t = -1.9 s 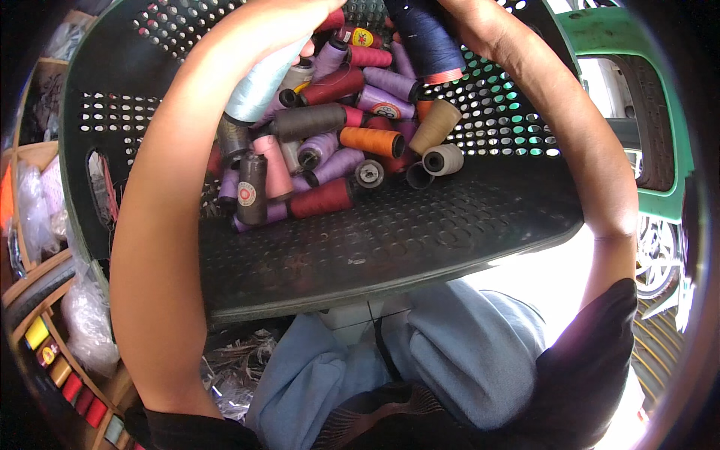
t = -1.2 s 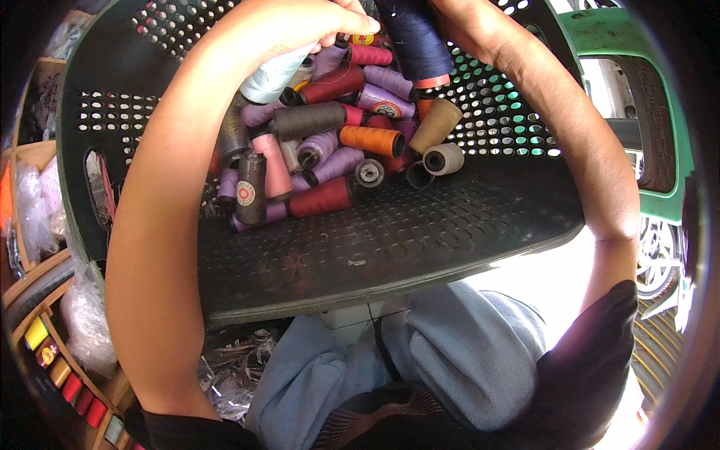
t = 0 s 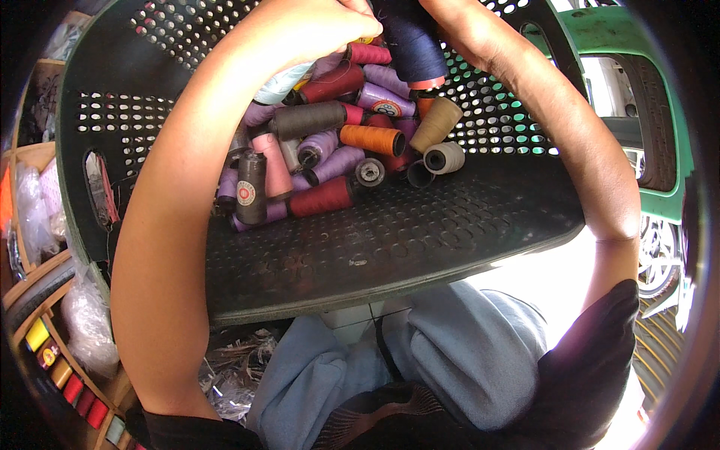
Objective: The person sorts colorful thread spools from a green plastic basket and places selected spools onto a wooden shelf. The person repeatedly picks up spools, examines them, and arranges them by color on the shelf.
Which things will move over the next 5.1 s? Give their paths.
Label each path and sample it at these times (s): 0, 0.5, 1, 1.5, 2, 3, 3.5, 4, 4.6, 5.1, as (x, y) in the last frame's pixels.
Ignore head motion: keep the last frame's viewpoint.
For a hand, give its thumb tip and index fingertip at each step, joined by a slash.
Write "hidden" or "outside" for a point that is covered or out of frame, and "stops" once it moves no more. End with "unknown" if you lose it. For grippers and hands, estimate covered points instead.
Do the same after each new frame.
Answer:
light blue thread spool: (283, 81) (270, 76) (276, 72) (275, 69) (280, 68) (274, 75) stops
navy thread spool with orange core: (413, 45) (422, 37) (421, 39) (421, 44) (431, 55) (442, 41) (445, 39) (448, 35) (445, 39) (448, 57)
left hand: (374, 28)/(370, 38) (343, 6)/(339, 29) outside/(344, 27) outside/(343, 26) outside/(352, 23) (364, 36)/(359, 43) (362, 34)/(360, 35) (361, 42)/(364, 42) (367, 45)/(366, 48) (355, 36)/(353, 43)
right hand: outside outside outside outside (378, 17)/outside outside unknown

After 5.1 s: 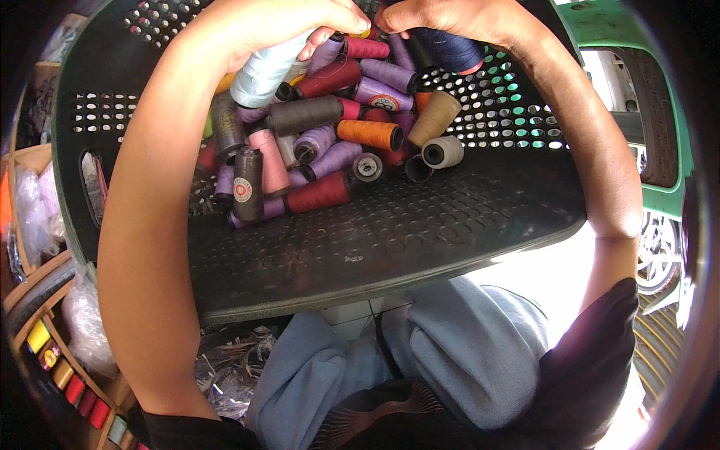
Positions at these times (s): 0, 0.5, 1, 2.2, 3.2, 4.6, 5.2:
light blue thread spool: (268, 69) (270, 64) (269, 62) (264, 59) (282, 56) hidden (245, 92)
navy thread spool with orange core: (450, 49) (440, 47) (434, 46) (466, 25) (419, 36) (398, 94) (398, 94)
orange thread spool: (369, 134) (369, 134) (369, 134) (369, 134) (369, 134) (379, 77) (405, 56)
left hand: (354, 28)/(352, 36) (354, 17)/(354, 28) (347, 13)/(352, 23) (359, 7)/(343, 19) (353, 9)/(333, 15) (287, 122)/(280, 92) (272, 136)/(286, 91)
right hand: (383, 24)/(388, 3) (378, 16)/(379, 0) (373, 10)/outside outside outside (392, 80)/(392, 65) (398, 34)/(396, 22)

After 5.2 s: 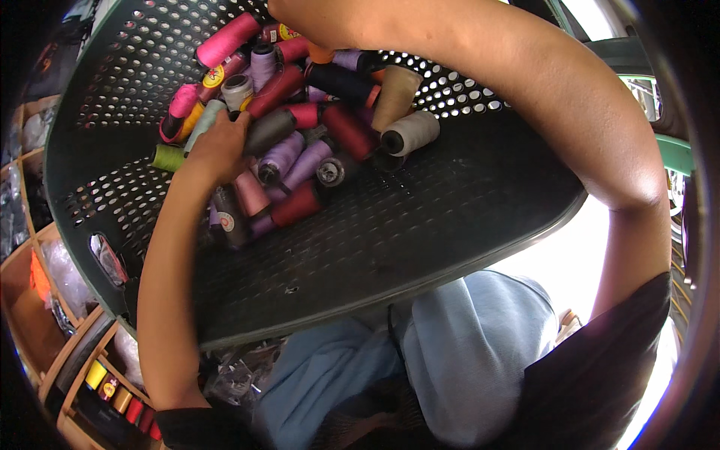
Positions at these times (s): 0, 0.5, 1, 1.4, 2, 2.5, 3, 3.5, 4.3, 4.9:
orange thread spool: (321, 51) (287, 46) stops
dark gray thread spool: (268, 132) (269, 131) (258, 136) (205, 121) hidden hidden (155, 154) stops
hot pink thread spool: (304, 115) (304, 115) (304, 115) (279, 121) (199, 141) (188, 160) (184, 120) (180, 117) (184, 93) (180, 87)
left hand: (242, 164)/(243, 117) (256, 158)/(247, 123) (233, 150)/(232, 110) (180, 132)/(188, 90) (222, 110)/(207, 99) (202, 126)/(200, 112) (182, 79)/(173, 61) (177, 84)/(175, 66) (175, 109)/(187, 69) (165, 61)/(168, 35)
right hand: (305, 30)/(303, 16) (334, 102)/(322, 90) (323, 116)/(313, 106) (315, 121)/(311, 102) (218, 90)/(238, 100) (266, 141)/(272, 121) (250, 93)/(255, 80) (224, 89)/(234, 95) (206, 28)/(208, 30) (200, 16)/(200, 25)

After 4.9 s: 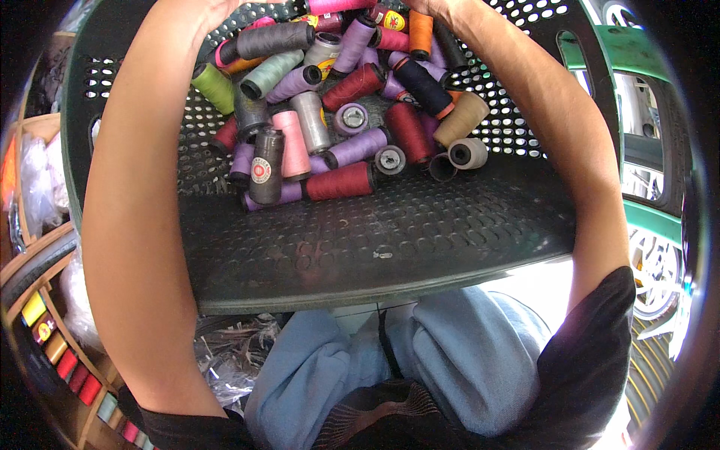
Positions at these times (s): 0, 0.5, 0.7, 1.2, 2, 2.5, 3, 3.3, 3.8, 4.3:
hot pink thread spool: (321, 2) (266, 7) (266, 8) (259, 9) (247, 8) (247, 11) (248, 14) (235, 17) (253, 11) hidden
shiny purple thread spool: (351, 119) (351, 119) (351, 119) (351, 119) (351, 119) (351, 119) (351, 119) (351, 119) (354, 115) (404, 47)
left hand: outside outside outside outside outside outside outside outside outside (281, 9)/outside
right hand: outside outside outside outside outside outside outside (313, 42)/(322, 39) (351, 116)/(351, 92) (386, 20)/(401, 19)

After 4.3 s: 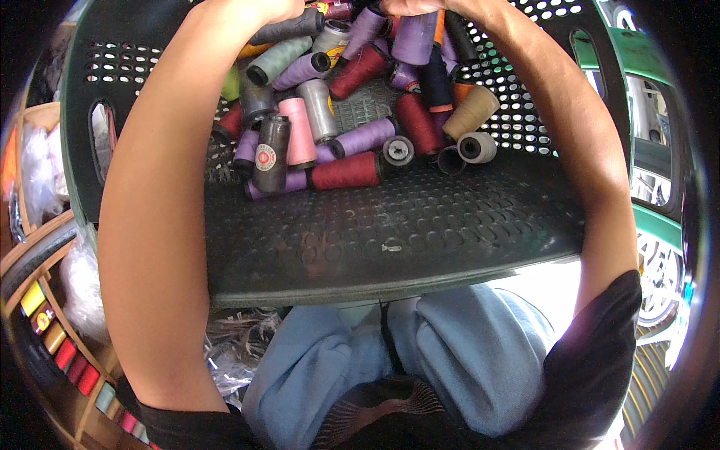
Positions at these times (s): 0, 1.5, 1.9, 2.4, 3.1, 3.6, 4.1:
hot pink thread spool: hidden (298, 15) (301, 11) (301, 11) (298, 13) (304, 18) (369, 10)
shiny purple thread spool: (414, 37) (437, 17) stops
light gray wrapped thread spool: (318, 109) (318, 109) (318, 109) (318, 109) (313, 88) (317, 94) (323, 106)
left hand: outside (273, 56)/(266, 20) (273, 49)/(266, 14) (272, 50)/(263, 19) (271, 52)/(262, 20) (268, 54)/(271, 9) (341, 8)/(344, 1)
right hand: (396, 11)/(410, 11) (332, 158)/(345, 136) (331, 157)/(343, 130) (330, 141)/(307, 112) (335, 123)/(316, 83) (336, 117)/(320, 79) (391, 121)/(386, 76)

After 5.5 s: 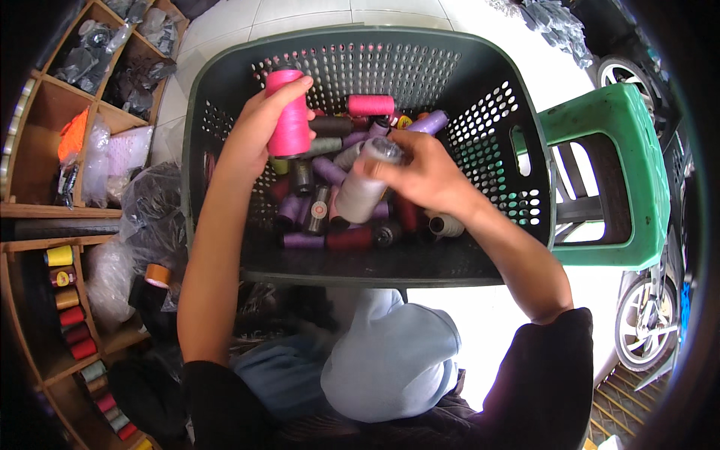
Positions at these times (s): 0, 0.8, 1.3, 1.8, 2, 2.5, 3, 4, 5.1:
hot pink thread spool: (288, 114) (215, 190) (246, 178) (291, 178) (300, 183) (256, 140) (16, 297) hidden hidden
light gray wrapped thread spool: (366, 182) (391, 193) (389, 179) (360, 178) (359, 179) (377, 166) (332, 134) (63, 407) hidden
left hand: (310, 80)/(306, 94) (193, 148)/(240, 160) (275, 181)/(259, 157) (295, 207)/(302, 183) (303, 206)/(311, 186) (275, 171)/(254, 103) unknown
right hand: (361, 172)/(376, 157) (357, 173)/(371, 157) (377, 157)/(373, 150) (357, 199)/(353, 158) (357, 201)/(353, 161) (370, 183)/(368, 147) (332, 153)/(328, 114) unknown

